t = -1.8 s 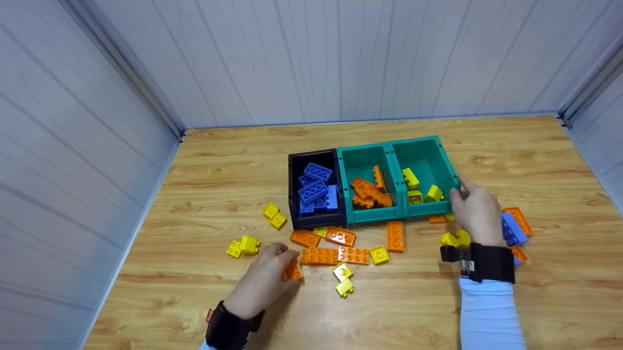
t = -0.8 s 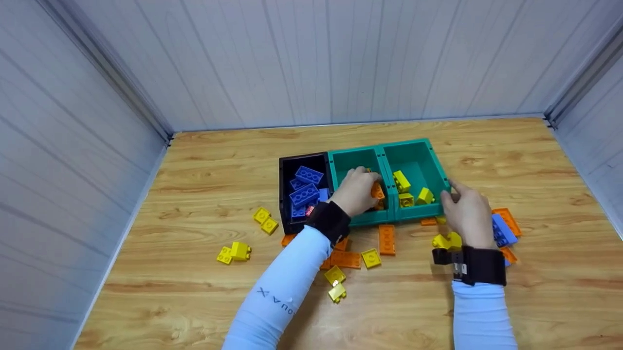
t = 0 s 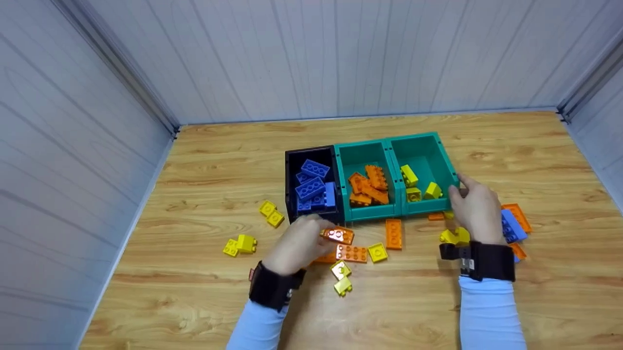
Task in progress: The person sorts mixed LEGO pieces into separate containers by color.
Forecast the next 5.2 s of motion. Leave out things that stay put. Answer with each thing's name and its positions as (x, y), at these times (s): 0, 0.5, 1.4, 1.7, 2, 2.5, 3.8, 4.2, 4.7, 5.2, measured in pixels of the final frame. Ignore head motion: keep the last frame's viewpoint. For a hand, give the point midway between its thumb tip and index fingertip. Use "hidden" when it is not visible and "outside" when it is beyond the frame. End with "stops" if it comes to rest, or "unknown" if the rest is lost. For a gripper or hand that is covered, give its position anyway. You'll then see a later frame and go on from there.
flat orange LEGO plate: (327, 258) (331, 254) (358, 211) (385, 192) (382, 196) (370, 194) stops
curved orange LEGO piece: (339, 235) (339, 235) (339, 235) (339, 235) (339, 235) (339, 235) (340, 246) (346, 234) (376, 185) (377, 179)
left hand: (333, 235) (322, 248) (359, 209) (382, 188) (380, 186) (353, 202) (332, 236) (347, 233) (372, 182) (372, 172)

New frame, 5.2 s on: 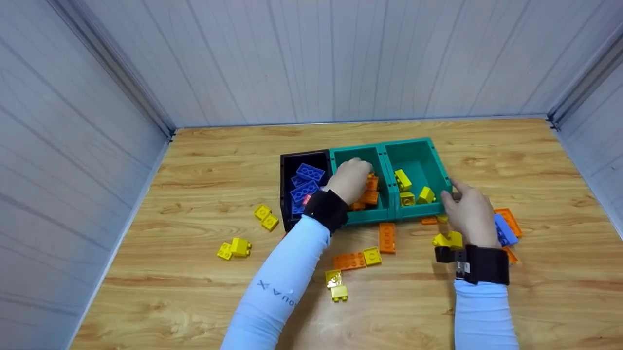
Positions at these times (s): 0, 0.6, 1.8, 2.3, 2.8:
flat orange LEGO plate: (349, 261) (349, 261) (353, 258) (349, 229) (367, 184)
left hand: (366, 176) (362, 244) (349, 260) (352, 229) (364, 186)

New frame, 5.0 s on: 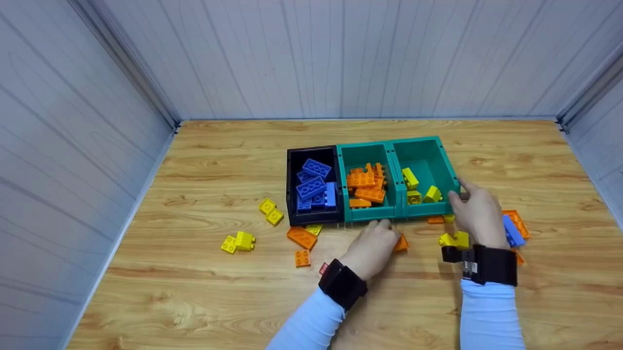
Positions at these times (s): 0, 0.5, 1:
flat orange LEGO plate: (401, 243) (371, 172) hidden
left hand: (389, 236) (368, 185) (364, 160)

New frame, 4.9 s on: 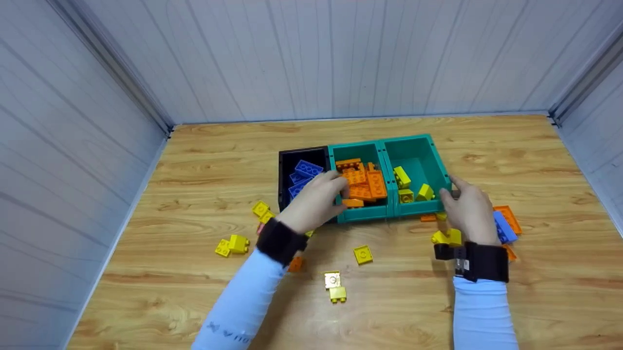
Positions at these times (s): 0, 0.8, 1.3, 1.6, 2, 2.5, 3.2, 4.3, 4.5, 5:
small square orange LEGO plate: (295, 263) (296, 265) (305, 250) (323, 222) (354, 185) (360, 184) (358, 191) stops
small orange LEGO plate: (428, 218) (428, 218) (428, 218) (428, 218) (428, 218) (428, 218) (428, 218) (417, 220) (411, 223) (388, 227)
left hand: (343, 202) (297, 269) (309, 250) (328, 221) (358, 186) (363, 182) (317, 191) (280, 189) stops
right hand: (443, 179) (442, 180) (441, 179) (443, 179) (443, 180) (443, 180) (443, 179) (415, 226) (410, 231) (387, 231)

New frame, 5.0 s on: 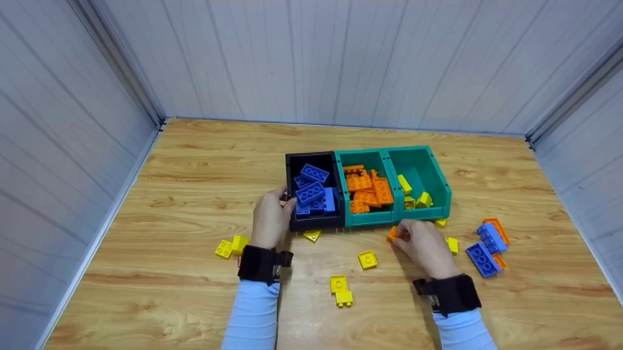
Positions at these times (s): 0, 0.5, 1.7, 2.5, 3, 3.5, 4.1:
small orange LEGO plate: (393, 233) (364, 172) (360, 174) (360, 174) (360, 174) hidden hidden
curved orange LEGO piece: (497, 229) (497, 229) (497, 229) (508, 235) (483, 188) (380, 179) (368, 191)
right hand: (392, 237) (361, 177) (491, 202) (502, 235) (475, 188) (374, 177) (360, 180)

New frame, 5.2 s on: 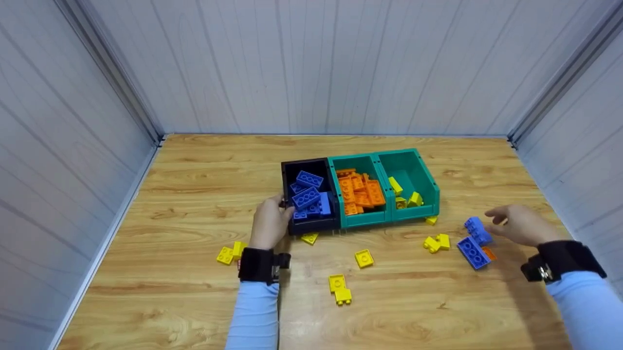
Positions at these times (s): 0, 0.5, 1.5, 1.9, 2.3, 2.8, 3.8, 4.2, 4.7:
tall blue LEGO brick: (478, 231) (477, 230) (382, 182) (319, 192) (306, 214) stops
flat blue LEGO brick: (473, 253) (473, 253) (473, 253) (473, 253) (473, 253) (472, 253) (471, 253) (464, 259) (422, 221)
right hand: (480, 219) (476, 229) (380, 183) (317, 193) (316, 193) (390, 164) (469, 244) (463, 253) (419, 217)

